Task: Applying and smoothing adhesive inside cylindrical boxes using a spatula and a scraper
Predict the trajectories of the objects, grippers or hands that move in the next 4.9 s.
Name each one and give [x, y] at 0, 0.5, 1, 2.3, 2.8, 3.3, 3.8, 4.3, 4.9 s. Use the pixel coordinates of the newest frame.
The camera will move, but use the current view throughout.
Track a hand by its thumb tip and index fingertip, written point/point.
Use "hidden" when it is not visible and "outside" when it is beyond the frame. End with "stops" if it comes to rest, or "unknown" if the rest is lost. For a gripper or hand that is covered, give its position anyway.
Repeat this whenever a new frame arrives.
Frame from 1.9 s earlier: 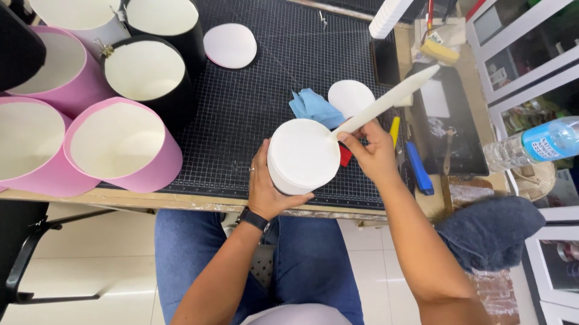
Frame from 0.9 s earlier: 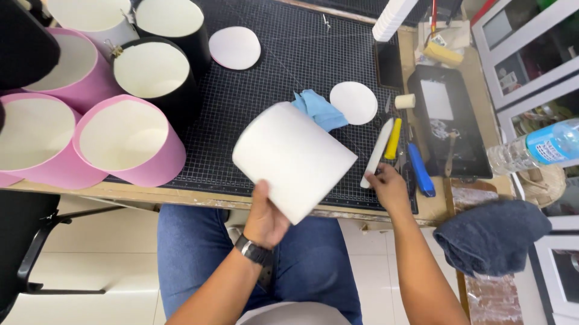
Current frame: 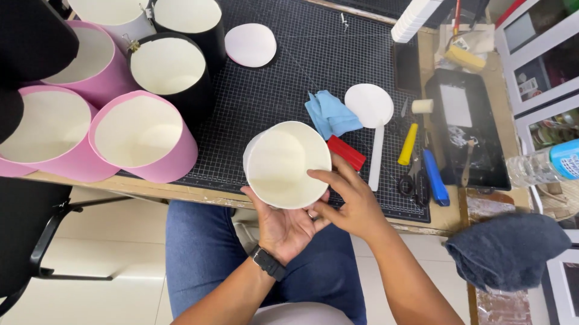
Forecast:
white cylindrical box: [288, 165] [282, 155] [282, 155] [293, 159] [293, 159] [293, 159] [298, 160] [302, 163] [303, 167]
long flat white spatula: [376, 157] [376, 157] [376, 157] [296, 140] [293, 133] [297, 124] [287, 134] [311, 144] [322, 170]
left hand: [237, 180]/[304, 173] [264, 210]/[283, 203] [237, 191]/[228, 159] [295, 195]/[275, 119] [293, 194]/[273, 121] [292, 195]/[271, 120] [295, 202]/[253, 122] [299, 203]/[258, 133] [302, 202]/[267, 139]
right hand: [311, 204]/[310, 172] [301, 197]/[308, 151] [370, 134]/[378, 123] [296, 146]/[290, 138] [293, 139]/[290, 131] [297, 130]/[295, 124] [285, 136]/[283, 135] [313, 146]/[308, 146] [325, 171]/[319, 175]

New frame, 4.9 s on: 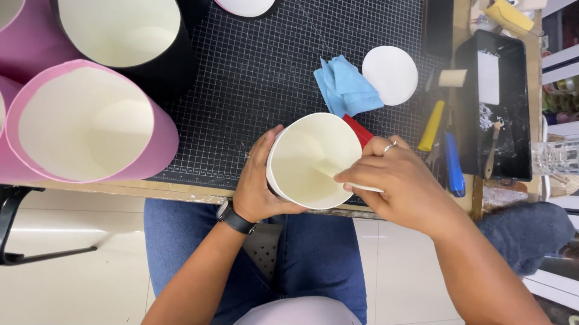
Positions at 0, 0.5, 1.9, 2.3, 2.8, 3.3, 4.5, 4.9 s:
white cylindrical box: [314, 162] [319, 178] [318, 176] [320, 185] [330, 189] [337, 192] [343, 187] [334, 181]
long flat white spatula: [346, 181] [353, 204] [353, 190] [359, 192] [365, 206] [364, 229] [374, 214] [371, 180]
left hand: [312, 207]/[271, 131] [318, 212]/[279, 156] [317, 216]/[279, 156] [318, 213]/[282, 167] [326, 215]/[307, 182] [333, 218]/[321, 186] [334, 224]/[326, 168] [336, 225]/[293, 169]
right hand: [349, 182]/[342, 187] [351, 206]/[341, 204] [354, 192]/[345, 191] [359, 196]/[348, 197] [365, 210]/[351, 203] [365, 231]/[356, 228] [375, 216]/[365, 212] [368, 184]/[370, 172]

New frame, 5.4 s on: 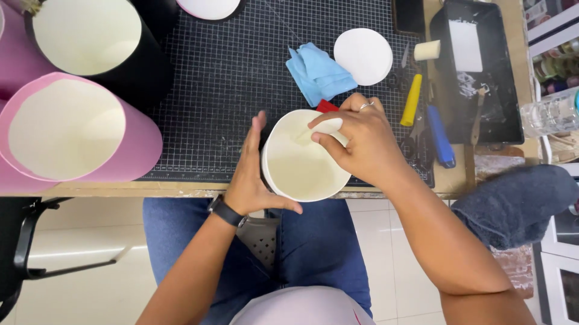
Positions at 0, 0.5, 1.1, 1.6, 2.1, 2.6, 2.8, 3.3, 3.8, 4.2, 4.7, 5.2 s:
white cylindrical box: [306, 155] [308, 153] [309, 152] [310, 152] [310, 153] [311, 153] [311, 153] [310, 153] [311, 153] [313, 151] [343, 143] [325, 168]
long flat white spatula: [319, 130] [313, 128] [323, 125] [332, 132] [331, 135] [334, 144] [335, 135] [336, 161] [335, 147] [337, 133] [382, 130] [357, 171]
left hand: [301, 215]/[253, 117] [305, 204]/[270, 118] [304, 202]/[269, 119] [303, 202]/[269, 121] [305, 202]/[270, 121] [305, 202]/[271, 121] [306, 202]/[272, 122] [306, 202]/[272, 122] [304, 202]/[272, 124] [305, 201]/[273, 123] [314, 207]/[293, 111] [300, 188]/[278, 123]
right hand: [316, 134]/[312, 129] [309, 130]/[307, 124] [320, 126]/[318, 121] [329, 136]/[326, 132] [329, 139]/[325, 137] [331, 148]/[327, 145] [331, 139]/[327, 135] [335, 162]/[328, 162] [334, 153]/[325, 147] [337, 137]/[332, 134] [380, 131]/[378, 123] [345, 165]/[339, 166]

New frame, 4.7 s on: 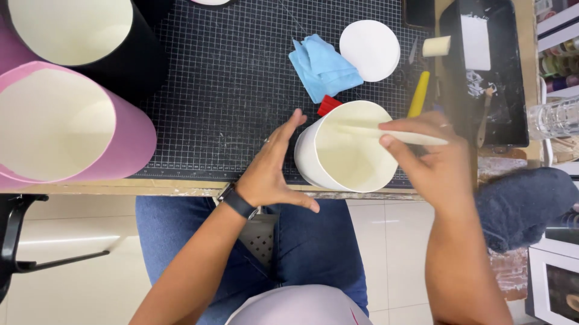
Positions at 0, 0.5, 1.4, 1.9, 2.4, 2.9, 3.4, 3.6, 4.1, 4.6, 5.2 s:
white cylindrical box: [346, 147] [327, 173] [334, 181] [318, 177] [307, 170] [301, 162] stops
long flat white spatula: [389, 135] [364, 181] [432, 207] [357, 194] [329, 214] [319, 207] [322, 194] [307, 220] [316, 220] [313, 211] [305, 216]
left hand: [315, 213]/[295, 112] [302, 194]/[278, 123] [292, 228]/[265, 144] [309, 231]/[258, 145] [304, 225]/[247, 146] [286, 208]/[239, 136] [289, 205]/[245, 135] [283, 207]/[241, 135] [278, 205]/[239, 133] [287, 205]/[245, 135] [287, 203]/[245, 135]
right hand: [386, 136]/[385, 128] [351, 174]/[345, 175] [418, 202]/[423, 192] [346, 184]/[339, 184] [325, 202]/[310, 198] [320, 201]/[302, 198] [318, 184]/[302, 175] [299, 211]/[285, 209] [309, 207]/[291, 206] [304, 198]/[290, 193] [299, 200]/[285, 195]

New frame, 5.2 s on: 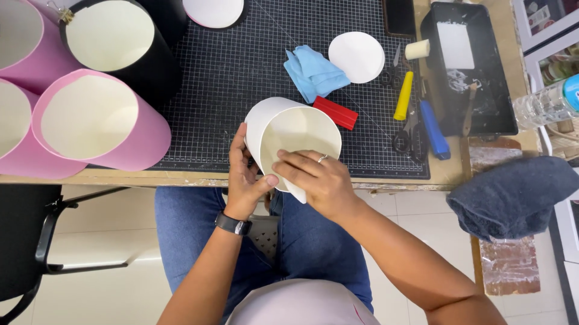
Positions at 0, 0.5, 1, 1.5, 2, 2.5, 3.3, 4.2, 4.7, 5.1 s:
long flat white spatula: [291, 183] [285, 185] [300, 176] [296, 194] [303, 181] [303, 173] [291, 192] [299, 166] [304, 153] [301, 152]
left hand: [279, 179]/[243, 125] [276, 181]/[241, 125] [275, 183]/[243, 127] [269, 179]/[241, 124] [272, 181]/[244, 125] [275, 182]/[243, 125] [268, 177]/[241, 124] [268, 175]/[242, 125] [271, 178]/[243, 126] [275, 178]/[246, 123]
right hand: [286, 168]/[274, 166] [281, 171]/[266, 169] [296, 162]/[282, 160] [291, 182]/[278, 186] [299, 170]/[287, 173] [295, 161]/[283, 157] [282, 180]/[272, 181] [292, 154]/[279, 152] [302, 143]/[284, 135] [302, 142]/[284, 136]

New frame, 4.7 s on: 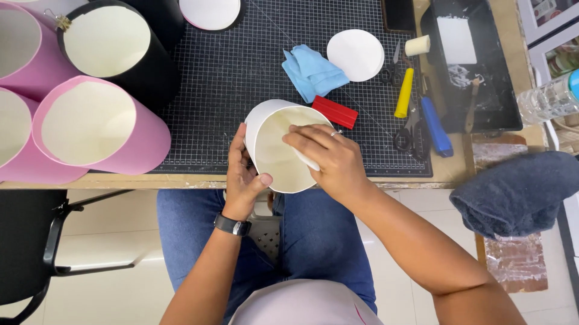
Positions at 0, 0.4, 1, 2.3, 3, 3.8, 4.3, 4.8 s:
white cylindrical box: [290, 145] [292, 145] [293, 143] [298, 145] stops
long flat white spatula: [302, 154] [300, 153] [316, 119] [328, 148] [319, 185] [333, 161] [326, 165] [325, 159]
left hand: [271, 179]/[242, 127] [275, 179]/[245, 125] [284, 175]/[248, 126] [286, 179]/[250, 124] [285, 185]/[251, 124] [292, 185]/[254, 125] [289, 182]/[251, 125] [287, 183]/[250, 126]
right hand: [301, 144]/[282, 137] [301, 143]/[282, 138] [309, 115]/[305, 108] [331, 148]/[324, 150] [316, 181]/[307, 183] [329, 156]/[321, 158] [323, 160]/[315, 160] [319, 151]/[309, 149]

